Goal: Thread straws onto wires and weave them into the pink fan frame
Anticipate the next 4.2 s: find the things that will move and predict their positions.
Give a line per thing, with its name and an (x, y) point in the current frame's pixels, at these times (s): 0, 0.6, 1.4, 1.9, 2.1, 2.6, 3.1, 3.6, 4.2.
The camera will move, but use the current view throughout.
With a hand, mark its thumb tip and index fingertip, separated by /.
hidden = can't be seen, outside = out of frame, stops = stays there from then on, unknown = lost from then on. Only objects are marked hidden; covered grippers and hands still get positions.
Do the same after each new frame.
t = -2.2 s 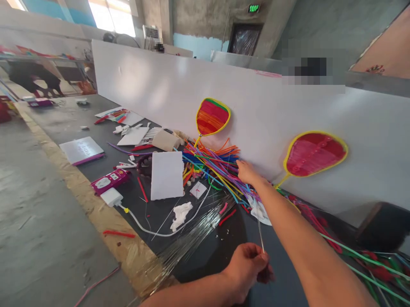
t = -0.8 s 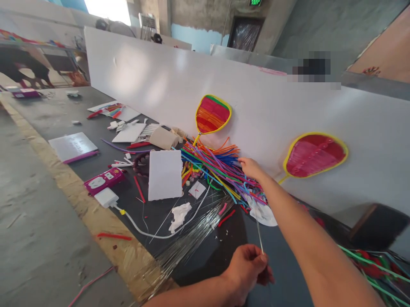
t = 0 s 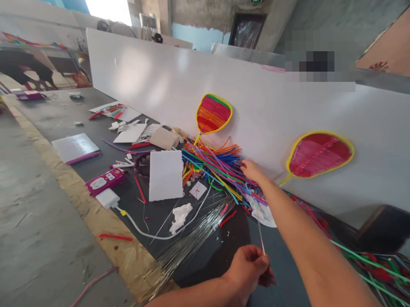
small bunch of thin silver wires: (263, 248) (263, 249) (282, 297) (292, 295) outside outside (307, 300) (309, 293) (268, 301)
left hand: (275, 252)/(266, 260) (276, 252)/(265, 259) (290, 271)/(280, 272) (309, 301)/(296, 293) outside outside outside outside (273, 241)/(264, 224)
right hand: (241, 167)/(239, 165) (257, 171)/(252, 173) (283, 297)/outside outside outside outside outside outside outside

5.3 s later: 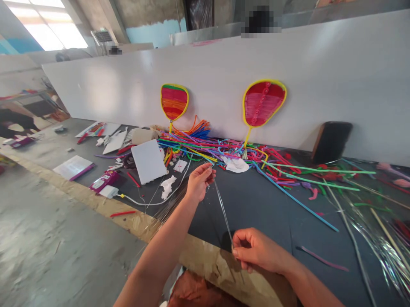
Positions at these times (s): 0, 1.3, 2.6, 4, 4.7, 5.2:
small bunch of thin silver wires: (226, 220) (241, 204) (255, 231) (253, 226) (254, 227) (252, 231)
left hand: (213, 168)/(212, 165) (248, 196)/(244, 199) (265, 232)/(256, 230) (263, 224)/(259, 222) (265, 226)/(259, 223) (264, 230)/(259, 227)
right hand: (234, 253)/(238, 256) (236, 226)/(239, 228) (274, 196)/(275, 199) (262, 199)/(265, 204) (267, 196)/(266, 200) (275, 197)/(272, 194)

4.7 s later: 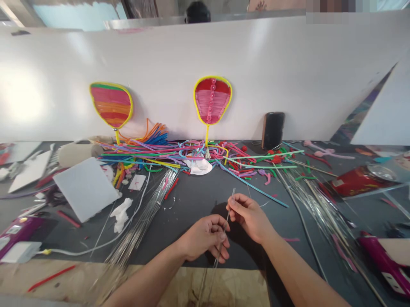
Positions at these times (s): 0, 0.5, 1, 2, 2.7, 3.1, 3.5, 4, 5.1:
small bunch of thin silver wires: (222, 239) (221, 246) (222, 246) (221, 250) (221, 251) (218, 244) (232, 183) (216, 136) (208, 227)
left hand: (232, 235)/(228, 230) (231, 241)/(228, 235) (231, 241)/(228, 236) (232, 243)/(230, 237) (233, 243)/(229, 237) (229, 237)/(226, 231) (221, 220)/(219, 219) (206, 205)/(205, 199) (215, 211)/(214, 212)
right hand: (229, 201)/(230, 204) (236, 200)/(234, 197) (236, 200)/(238, 200) (240, 196)/(241, 194) (236, 199)/(236, 197) (228, 209)/(225, 206) (231, 172)/(234, 174) (213, 119)/(218, 121) (204, 193)/(207, 194)

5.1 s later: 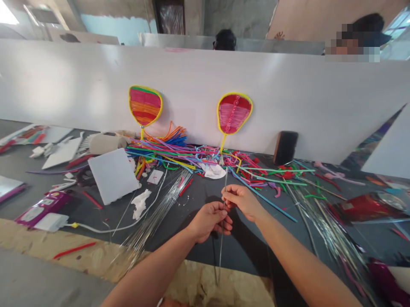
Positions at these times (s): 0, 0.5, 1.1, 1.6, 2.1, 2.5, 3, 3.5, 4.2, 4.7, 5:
small bunch of thin silver wires: (223, 223) (221, 212) (219, 215) (222, 215) (223, 214) (222, 216) (221, 216) (221, 216) (223, 217) (220, 216) (218, 213)
light blue pipe cleaner: (264, 199) (264, 193) (259, 201) (267, 219) (267, 220) (270, 223) (272, 225) (275, 224) (268, 231) (272, 233) (275, 234)
left hand: (231, 210)/(228, 212) (227, 206)/(224, 208) (227, 205)/(223, 206) (230, 205)/(226, 207) (230, 207)/(227, 208) (229, 207)/(226, 208) (228, 206)/(225, 208) (228, 206)/(224, 208) (230, 207)/(228, 210) (227, 205)/(224, 208) (224, 204)/(223, 207)
right hand: (222, 192)/(223, 194) (241, 179)/(238, 179) (245, 185)/(245, 189) (248, 202)/(247, 206) (249, 203)/(248, 207) (250, 202)/(248, 205) (249, 202)/(247, 204) (254, 199)/(252, 201) (242, 208)/(239, 209) (243, 207)/(241, 208) (246, 204)/(245, 206)

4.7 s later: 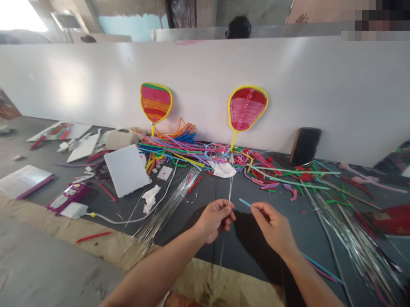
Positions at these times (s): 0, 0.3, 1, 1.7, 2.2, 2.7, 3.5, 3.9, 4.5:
small bunch of thin silver wires: (227, 216) (226, 213) (239, 228) (252, 225) (247, 202) (252, 208) (240, 229) (245, 234) (251, 232)
light blue pipe cleaner: (284, 239) (287, 240) (281, 250) (286, 235) (273, 240) (278, 237) (280, 233) (288, 236) (289, 234)
left hand: (236, 206)/(233, 208) (233, 204)/(231, 207) (248, 224)/(246, 229) (250, 237)/(251, 241) (245, 218)/(242, 224) (249, 227)/(246, 230) (251, 227)/(248, 231) (255, 237)/(252, 241) (258, 236)/(254, 241)
right hand: (253, 209)/(251, 210) (256, 206)/(255, 207) (244, 214)/(246, 225) (280, 197)/(277, 200) (243, 215)/(239, 214) (255, 206)/(252, 209) (259, 203)/(255, 206) (279, 195)/(275, 194) (281, 196)/(278, 202)

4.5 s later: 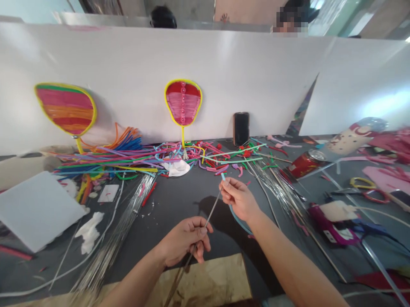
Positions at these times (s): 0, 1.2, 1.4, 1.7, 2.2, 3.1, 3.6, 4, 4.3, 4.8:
small bunch of thin silver wires: (205, 226) (202, 227) (197, 229) (190, 231) (191, 232) (194, 229) (190, 237) (189, 243) (190, 245) (189, 249)
light blue pipe cleaner: (234, 214) (237, 205) (232, 206) (226, 212) (222, 211) (206, 199) stops
left hand: (211, 227)/(211, 232) (212, 212)/(212, 204) (207, 209)/(207, 204) (201, 208)/(201, 200) (203, 211)/(201, 200) (200, 214)/(201, 198) (200, 213)/(201, 196) (202, 214)/(201, 197) (203, 210)/(202, 194) (200, 215)/(204, 197)
right hand: (223, 182)/(224, 188) (213, 191)/(212, 193) (213, 191)/(209, 190) (207, 197)/(205, 203) (205, 197)/(204, 201) (204, 197)/(206, 205) (204, 201)/(204, 205) (204, 203)/(203, 206) (206, 201)/(203, 201) (207, 200)/(201, 195)

